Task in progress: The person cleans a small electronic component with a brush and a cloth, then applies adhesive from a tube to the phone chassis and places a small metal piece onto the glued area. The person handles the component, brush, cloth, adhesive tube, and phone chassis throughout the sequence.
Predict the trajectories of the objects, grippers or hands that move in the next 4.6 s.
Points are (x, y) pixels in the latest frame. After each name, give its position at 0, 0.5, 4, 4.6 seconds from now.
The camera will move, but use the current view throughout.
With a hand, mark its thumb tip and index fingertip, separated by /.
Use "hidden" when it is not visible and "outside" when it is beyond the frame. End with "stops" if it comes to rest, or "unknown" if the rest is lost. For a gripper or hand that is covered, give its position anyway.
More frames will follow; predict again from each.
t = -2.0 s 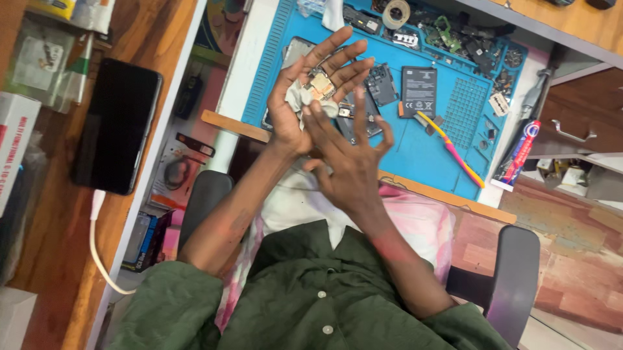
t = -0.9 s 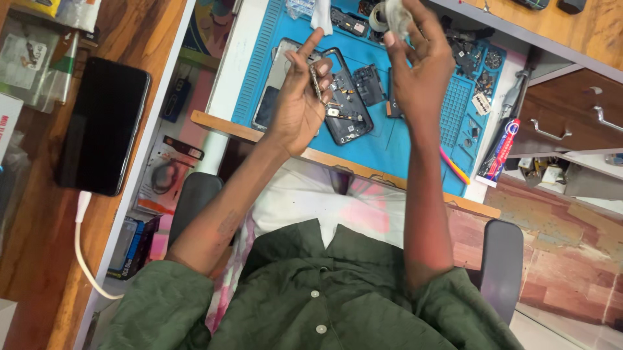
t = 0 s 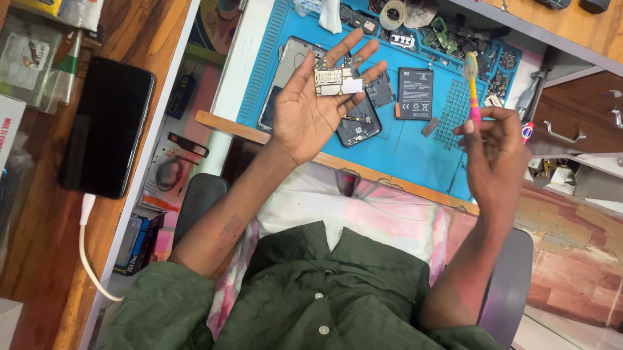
small phone circuit board: (337, 80) (336, 83) (326, 107) (331, 109)
yellow and pink toothbrush: (475, 109) (466, 75) outside (332, 152)
left hand: (307, 50)/(356, 31) (306, 52)/(354, 33) (306, 74)/(347, 60) (317, 78)/(362, 68)
right hand: (468, 123)/(478, 116) (458, 86)/(456, 82) (424, 41)/(428, 39) (329, 140)/(326, 120)

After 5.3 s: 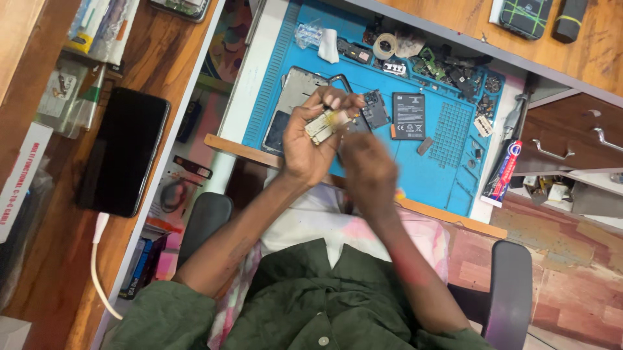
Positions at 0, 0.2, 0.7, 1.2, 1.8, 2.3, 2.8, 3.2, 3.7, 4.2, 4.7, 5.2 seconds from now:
small phone circuit board: (324, 124) (322, 122) (319, 134) (330, 129) (319, 129) (314, 122) (320, 125) (325, 122) (326, 127) (301, 113) (288, 104) (240, 84)
yellow and pink toothbrush: (367, 156) (371, 147) (347, 153) (338, 164) (354, 160) (373, 148) (360, 151) (340, 163) (343, 160) (405, 157) (421, 171) (421, 171)
left hand: (314, 106)/(328, 106) (310, 106)/(325, 99) (290, 83)/(353, 91) (284, 85)/(351, 91) (294, 85)/(337, 83) (307, 89)/(325, 68) (318, 96)/(336, 71) (317, 91)/(342, 74) (299, 85)/(349, 84) (272, 71)/(319, 60) (251, 66)/(291, 45) (182, 53)/(237, 30)
right hand: (340, 155)/(334, 139) (340, 153)/(340, 142) (328, 160)/(323, 135) (323, 156)/(316, 129) (337, 150)/(330, 125) (361, 143)/(364, 121) (341, 148)/(337, 136) (329, 151)/(323, 130) (327, 151)/(323, 132) (384, 145)/(385, 131) (332, 49)/(342, 39) (346, 108)/(348, 101)

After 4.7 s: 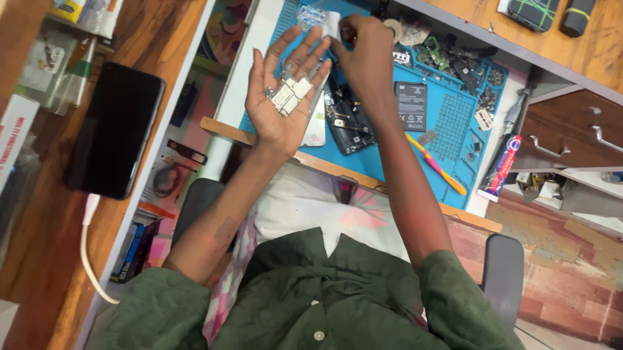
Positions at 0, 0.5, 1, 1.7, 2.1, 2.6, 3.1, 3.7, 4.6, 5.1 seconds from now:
small phone circuit board: (289, 93) (240, 70) (288, 94) (250, 84) (317, 123) (312, 110) (304, 112) (298, 118) (304, 113) (305, 120)
crumpled off-white cloth: (415, 33) (415, 33) (415, 33) (415, 33) (409, 38) (399, 76) (311, 118) (296, 101) (315, 126) (332, 112)
left hand: (252, 52)/(294, 31) (180, 36)/(238, 13) (245, 50)/(301, 46) (201, 41)/(250, 27) (296, 72)/(344, 78) (282, 63)/(337, 50) (288, 68)/(342, 63) (291, 70)/(342, 51) (289, 79)/(319, 34) (299, 89)/(332, 46)
right hand: (335, 38)/(347, 27) (348, 99)/(351, 92) (473, 131)/(486, 123) (339, 121)/(345, 107) (412, 48)/(417, 36) (404, 82)/(407, 78) (276, 178)/(295, 112) (303, 135)/(314, 83) (333, 141)/(330, 116) (328, 139)/(325, 110)

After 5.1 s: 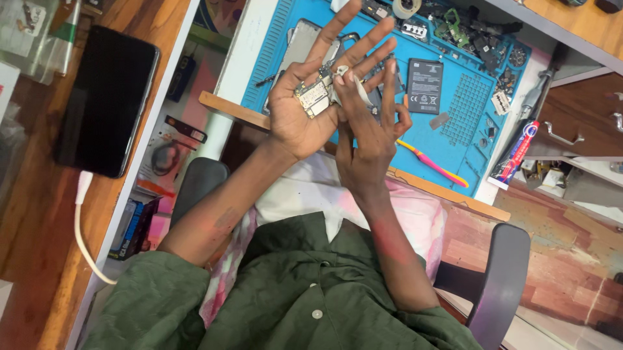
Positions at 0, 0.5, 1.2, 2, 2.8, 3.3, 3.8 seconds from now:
crumpled off-white cloth: (350, 86) (328, 98) (328, 92) (351, 105) (331, 86) (358, 76) (353, 80)
left hand: (312, 61)/(351, 13) (293, 45)/(352, 18) (304, 42)/(363, 27) (297, 38)/(356, 18) (313, 48)/(356, 31) (309, 44)/(356, 23) (311, 51)/(357, 26)
right hand: (338, 119)/(338, 86) (309, 144)/(316, 91) (299, 142)/(321, 83) (371, 118)/(359, 113) (337, 101)/(334, 89) (380, 88)/(374, 79) (356, 92)/(360, 83)

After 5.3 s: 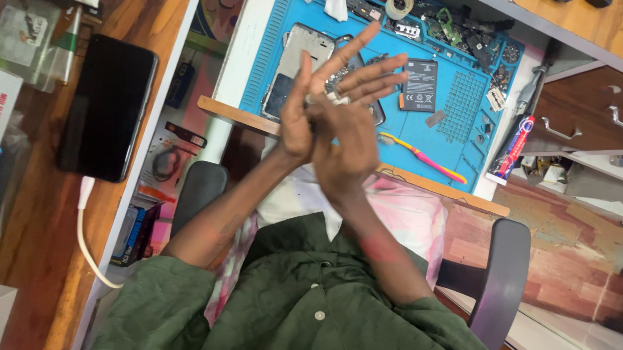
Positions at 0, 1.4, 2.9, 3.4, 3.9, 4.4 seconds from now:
small phone circuit board: (333, 90) (356, 91) (341, 86) (352, 115) (447, 86) (420, 82)
crumpled off-white cloth: (326, 100) (368, 121) (464, 54) (460, 46) stops
grey metal phone chassis: (295, 70) (295, 70) (295, 70) (295, 70) (328, 77) (319, 59)
left hand: (295, 55)/(371, 36) (333, 73)/(376, 61) (363, 86)/(373, 48) (371, 115)/(390, 85) (340, 103)/(336, 53) (322, 68)/(322, 33)
right hand: (321, 113)/(317, 98) (378, 96)/(360, 104) (483, 40)/(493, 30) (354, 126)/(355, 116) (452, 101)/(445, 82) (423, 96)/(417, 99)

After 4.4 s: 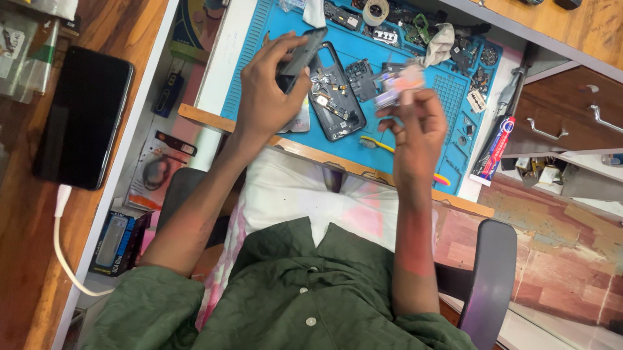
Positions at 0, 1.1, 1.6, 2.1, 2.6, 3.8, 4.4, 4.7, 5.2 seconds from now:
small phone circuit board: (400, 84) (448, 84) (362, 99) (349, 120) stops
grey metal phone chassis: (297, 63) (290, 86) (259, 62) (326, 37) (346, 94) (266, 69) (276, 73) (282, 72) (318, 97)
tiny dark metal piece: hidden hidden hidden hidden hidden hidden hidden (363, 62) (388, 66)
left hand: (305, 72)/(303, 38) (263, 33)/(298, 25) (195, 31)/(232, 3) (309, 76)/(276, 30) (284, 55)/(325, 37) (224, 26)/(281, 16) (230, 30)/(293, 23) (239, 30)/(302, 28) (328, 79)/(316, 28)
right hand: (404, 97)/(399, 100) (460, 89)/(454, 85) (377, 97)/(381, 88) (364, 97)/(366, 90) (386, 76)/(369, 70) (315, 93)/(319, 88) (318, 93)/(326, 82) (366, 60)/(370, 56) (387, 81)/(398, 69)

